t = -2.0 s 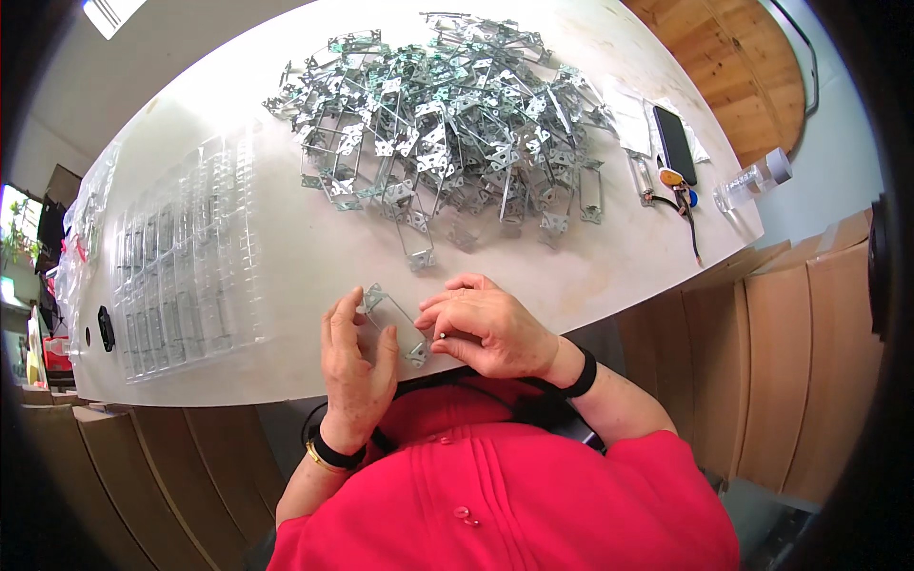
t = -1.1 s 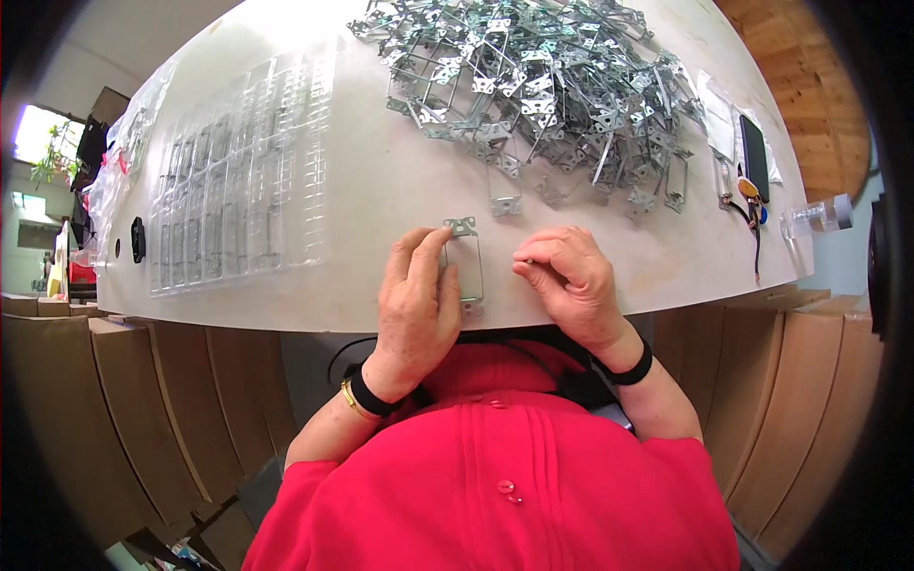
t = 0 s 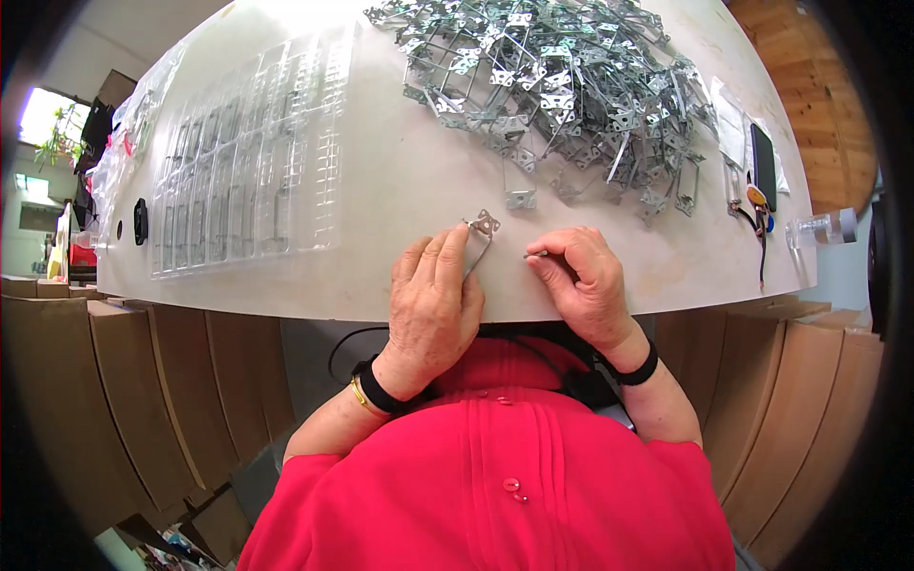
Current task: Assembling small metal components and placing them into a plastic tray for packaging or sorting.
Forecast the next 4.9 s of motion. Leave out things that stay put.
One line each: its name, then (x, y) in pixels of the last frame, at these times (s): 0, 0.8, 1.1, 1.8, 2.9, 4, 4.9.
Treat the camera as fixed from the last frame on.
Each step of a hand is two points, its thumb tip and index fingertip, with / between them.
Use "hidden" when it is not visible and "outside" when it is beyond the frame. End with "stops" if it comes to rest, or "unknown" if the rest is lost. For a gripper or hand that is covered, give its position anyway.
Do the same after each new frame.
rectangular metal bracket: (473, 251) (487, 268) (488, 267) (490, 274) hidden hidden (484, 267)
small thin metal pin tool: (534, 256) (555, 235) (560, 235) hidden (544, 240) (548, 245) (548, 251)
left hand: (462, 279)/(462, 225) (481, 286)/(483, 240) (483, 290)/(482, 243) (488, 295)/(486, 249) unknown
right hand: (533, 263)/(537, 249) (553, 242)/(557, 230) (557, 240)/(561, 230) unknown

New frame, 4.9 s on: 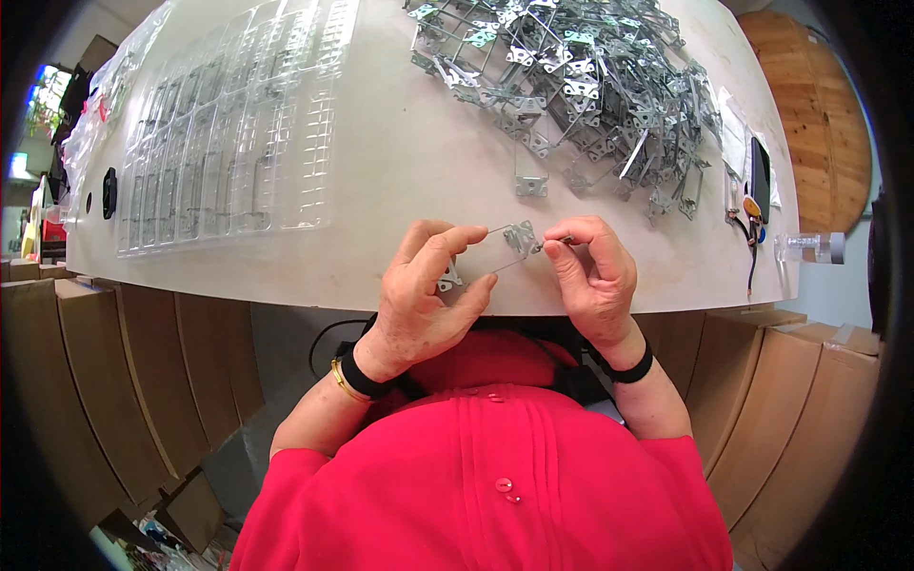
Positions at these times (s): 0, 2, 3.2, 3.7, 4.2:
right hand: (546, 246)/(554, 236) (535, 250)/(546, 243) (534, 252)/(548, 243) (530, 256)/(549, 248) (548, 241)/(552, 235)

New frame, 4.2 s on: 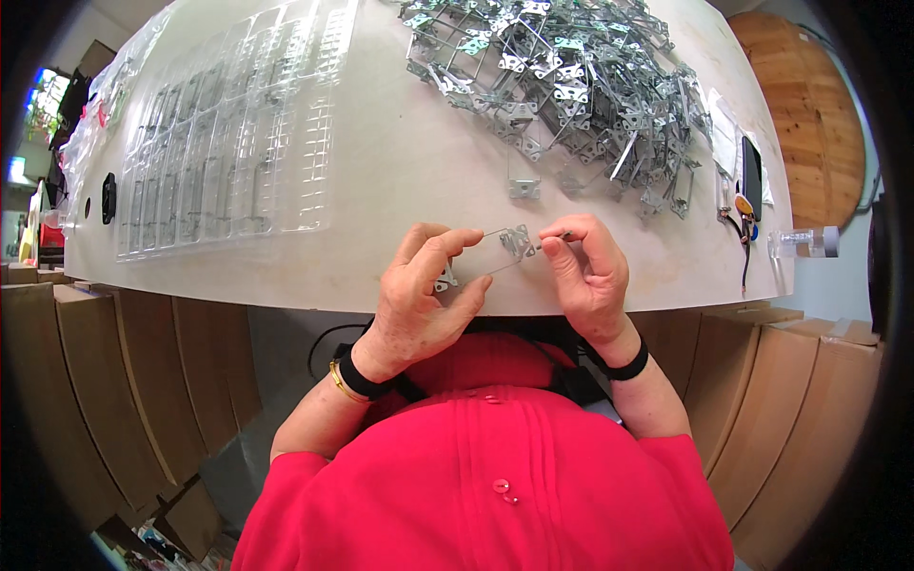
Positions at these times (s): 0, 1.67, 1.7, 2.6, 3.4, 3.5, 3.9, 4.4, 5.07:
rectangular metal bracket: (481, 258) (428, 250) (427, 248) (409, 254) (427, 244) (427, 244) (429, 244) (426, 201) (188, 86)
small thin metal pin tool: (551, 240) (526, 250) (527, 247) hidden hidden hidden hidden hidden hidden
left hand: (478, 280)/(477, 233) (497, 278)/(504, 227) (497, 278)/(504, 227) (428, 262)/(391, 220) (367, 257)/(368, 240) (364, 254)/(368, 240) (381, 261)/(400, 244) (378, 242)/(395, 230) (181, 99)/(182, 96)

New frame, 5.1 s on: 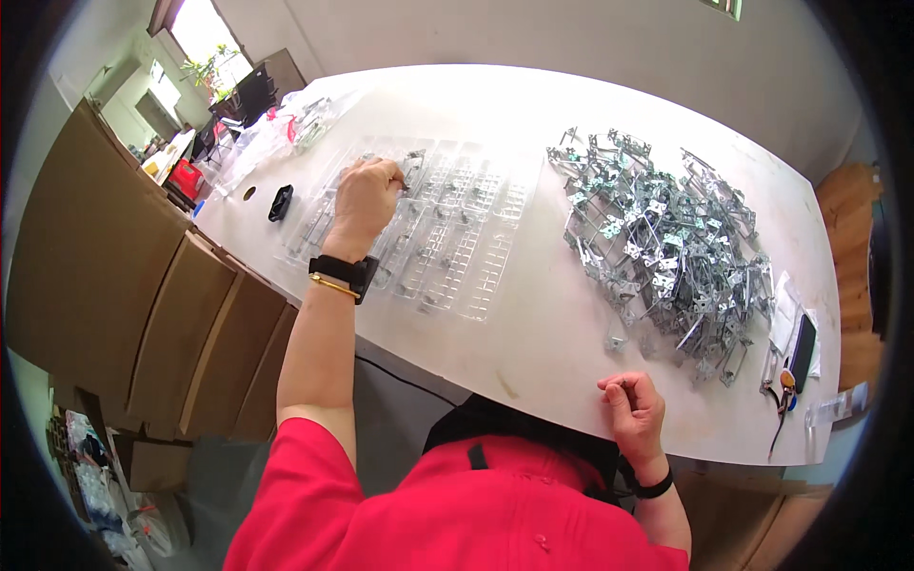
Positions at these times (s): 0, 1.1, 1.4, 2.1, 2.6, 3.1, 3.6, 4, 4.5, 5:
rectangular metal bracket: (408, 174) (430, 190) (430, 191) (431, 191) hidden hidden hidden hidden hidden hidden
left hand: (396, 179)/(398, 177) (416, 189)/(420, 187) (415, 190)/(421, 189) (413, 197)/(421, 195) (413, 190)/(416, 188) (536, 266)/(537, 256) (580, 292)/(589, 266) (573, 296)/(578, 274) (599, 353)/(608, 335) (600, 347)/(600, 335)

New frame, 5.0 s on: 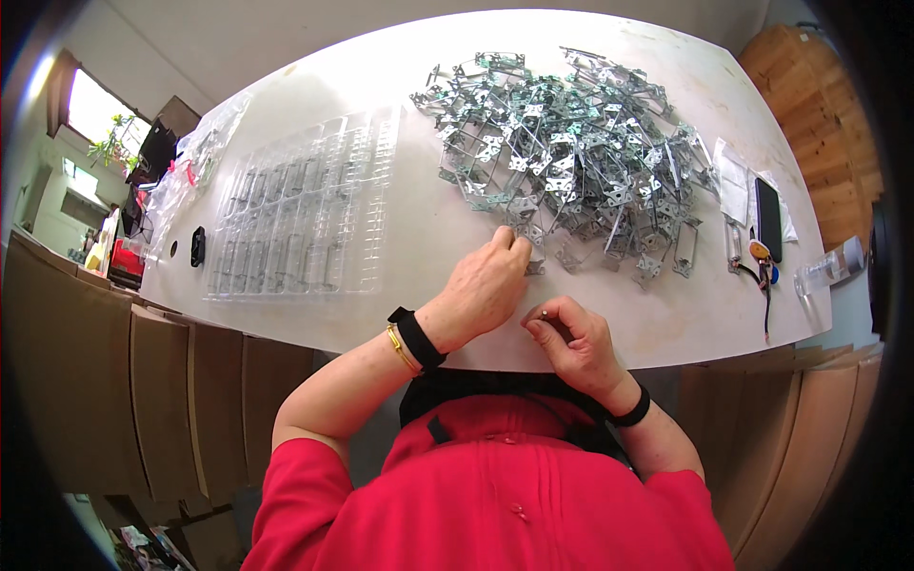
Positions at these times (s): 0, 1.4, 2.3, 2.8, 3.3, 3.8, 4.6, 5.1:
rectangular metal bracket: (533, 253) (502, 291) (519, 286) (486, 268) (472, 300) (487, 296) (485, 304) (495, 315)
small thin metal pin tool: (536, 320) (545, 312) (521, 328) (515, 335) (521, 345) (539, 326) (547, 315) (555, 305)
left hand: (521, 276)/(517, 263) (455, 316)/(456, 281) (514, 286)/(524, 264) (472, 266)/(460, 259) (443, 295)/(435, 301) (457, 292)/(450, 295) (453, 295)/(450, 301) (464, 306)/(458, 313)
right hand: (530, 327)/(539, 320) (532, 318)/(541, 316) (516, 343)/(525, 336) (510, 347)/(521, 340) (518, 350)/(521, 344) (540, 328)/(536, 320) (553, 317)/(548, 307) (551, 310)/(556, 302)

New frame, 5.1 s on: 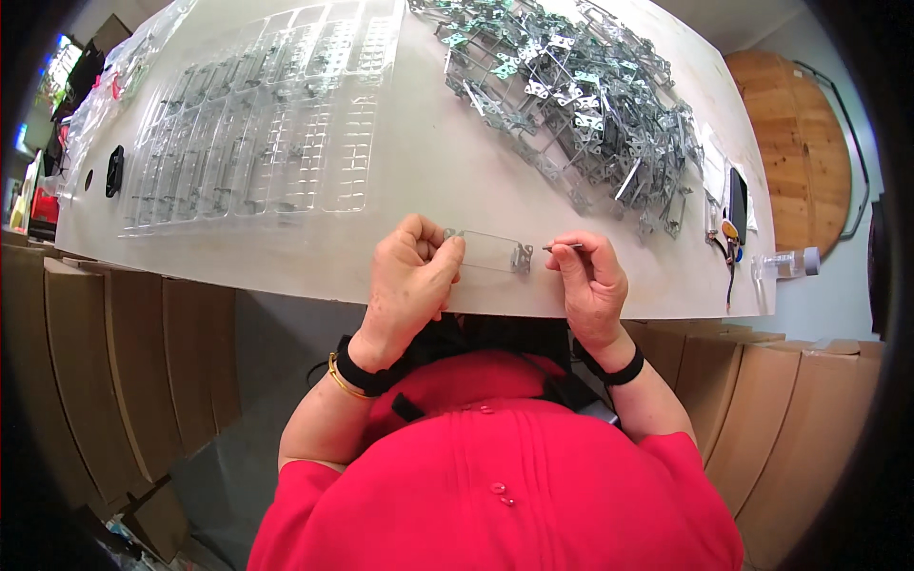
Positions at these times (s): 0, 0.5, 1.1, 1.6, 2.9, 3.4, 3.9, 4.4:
small thin metal pin tool: (558, 247) (544, 245) (540, 246) (537, 245) (541, 240) (535, 238) stops
right hand: (555, 251)/(558, 243) (546, 249)/(546, 239) (539, 247)/(542, 239) (538, 249)/(541, 242) (545, 242)/(544, 232) (537, 244)/(541, 234) stops

